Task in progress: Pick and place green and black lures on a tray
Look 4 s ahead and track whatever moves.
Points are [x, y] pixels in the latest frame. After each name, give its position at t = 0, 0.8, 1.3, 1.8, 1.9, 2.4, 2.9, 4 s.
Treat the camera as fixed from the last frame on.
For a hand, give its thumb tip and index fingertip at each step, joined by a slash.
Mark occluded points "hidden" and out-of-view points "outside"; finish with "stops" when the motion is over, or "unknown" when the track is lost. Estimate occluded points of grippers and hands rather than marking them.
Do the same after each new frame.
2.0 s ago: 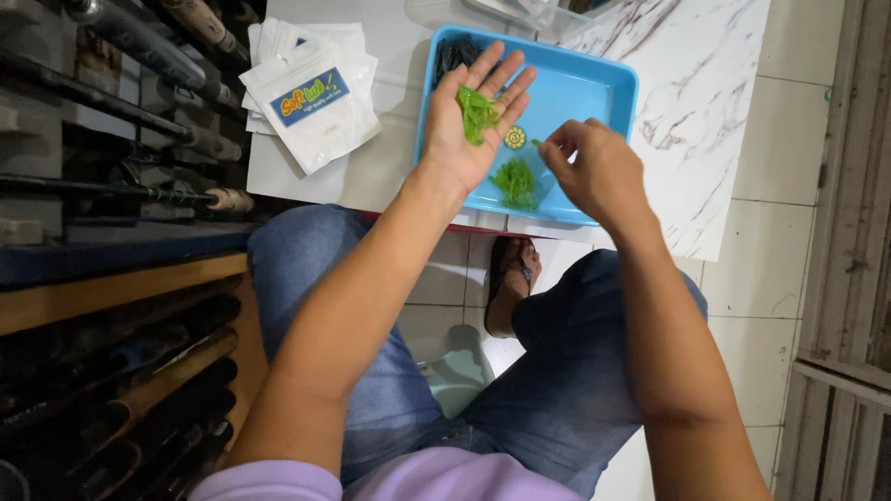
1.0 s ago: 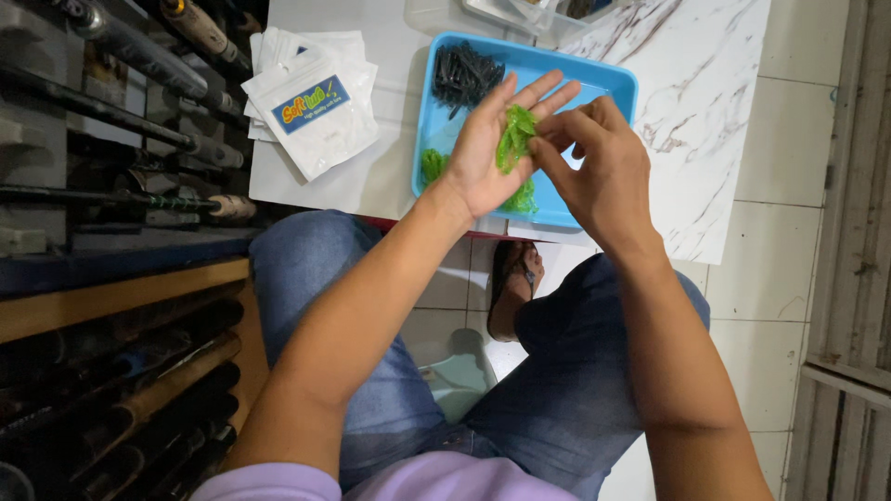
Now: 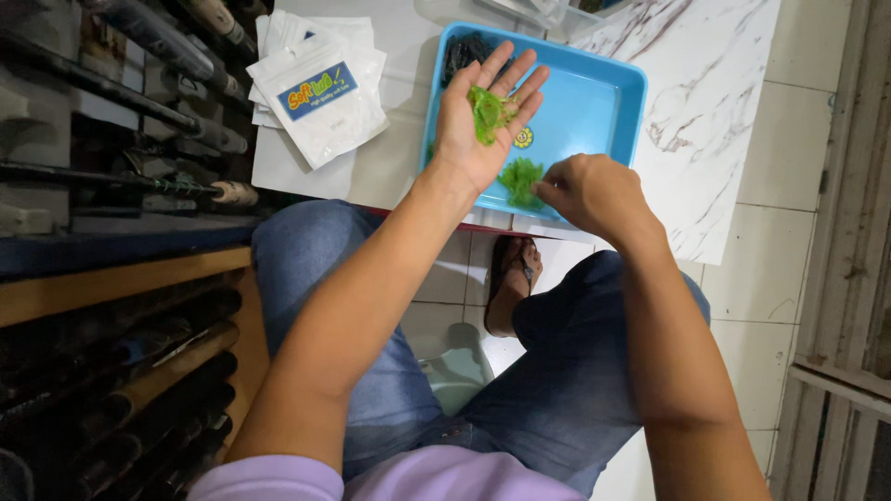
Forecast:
bunch of green soft lures: [487, 113] [528, 131] [516, 134] [493, 120] [495, 121] [500, 119] [525, 136] [501, 121]
green soft lure: hidden hidden [567, 118] [546, 142] [547, 153] hidden hidden hidden
left hand: [478, 64]/[510, 46] [540, 64]/[593, 59] [521, 87]/[558, 78] [487, 74]/[523, 56] [489, 73]/[524, 56] [494, 71]/[532, 54] [533, 72]/[581, 65] [499, 63]/[540, 45]
right hand: [540, 185]/[559, 201] [558, 135]/[562, 118] [583, 109]/[592, 126] [560, 146]/[566, 151] [554, 163]/[562, 166] [564, 175]/[586, 197] [548, 139]/[556, 137] [563, 143]/[570, 171]

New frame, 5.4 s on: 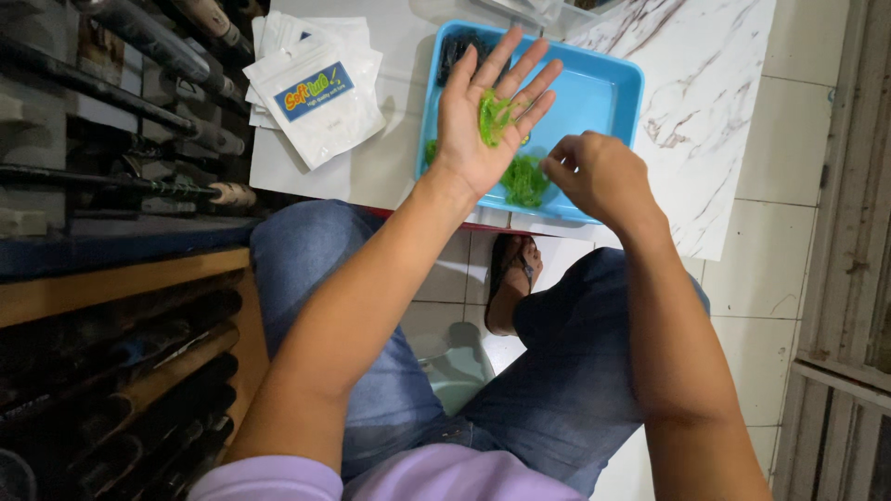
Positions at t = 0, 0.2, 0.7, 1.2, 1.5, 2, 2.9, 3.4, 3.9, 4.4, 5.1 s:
bunch of green soft lures: [493, 117] [497, 118] [515, 128] [499, 120] [502, 111] [501, 110] [517, 127] [481, 115] [479, 109] [508, 126] [476, 101]
green soft lure: hidden hidden hidden [577, 105] [556, 155] hidden hidden hidden hidden hidden hidden
green soft lure: hidden hidden hidden hidden hidden hidden [539, 120] [554, 136] hidden hidden hidden
green soft lure: hidden hidden hidden hidden hidden hidden hidden [511, 106] [510, 100] [538, 121] hidden
left hand: [472, 50]/[520, 30] [476, 41]/[531, 22] [502, 46]/[559, 27] [487, 50]/[531, 33] [459, 29]/[528, 3] [453, 24]/outside [461, 43]/[543, 23] [436, 50]/[490, 23] [436, 38]/[491, 10] [472, 39]/[544, 11] [440, 20]/outside
right hand: [547, 164]/[558, 171] [544, 179]/[556, 202] [546, 136]/[543, 113] [579, 120]/[582, 121] [562, 150]/[572, 159] [552, 161]/[564, 198] [568, 116]/[567, 127] [576, 128]/[574, 116] [547, 173]/[545, 184] [537, 140]/[550, 132] [547, 172]/[558, 195]

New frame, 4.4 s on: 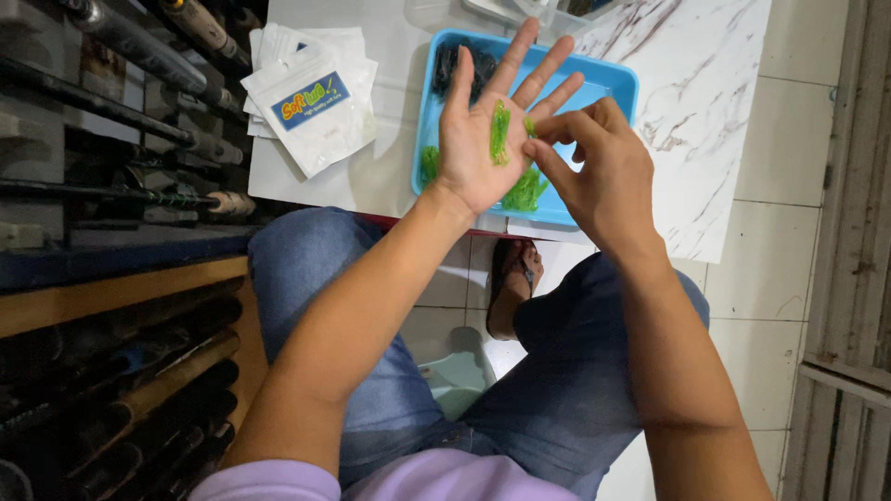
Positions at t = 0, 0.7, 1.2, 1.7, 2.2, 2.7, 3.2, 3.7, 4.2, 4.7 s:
bunch of green soft lures: [500, 132] [469, 108] [475, 110] [510, 138] [511, 142] [478, 117] [501, 131] [485, 131] [470, 97] [476, 104]
green soft lure: hidden hidden hidden hidden hidden hidden hidden [522, 136] [536, 199] hidden
left hand: [462, 48]/[533, 19] [431, 29]/outside [436, 30]/outside [469, 56]/[550, 31] [487, 59]/[556, 41] [438, 40]/[501, 5] [465, 45]/[548, 18] [473, 51]/[542, 30] [411, 20]/outside [420, 25]/outside
right hand: [529, 145]/[541, 138] [541, 177]/[553, 200] [570, 135]/[573, 169] [517, 150]/[521, 111] [523, 152]/[530, 152] [535, 180]/[547, 195] [528, 140]/[534, 120] [525, 153]/[534, 141] [559, 196]/[553, 201] [541, 154]/[534, 143]

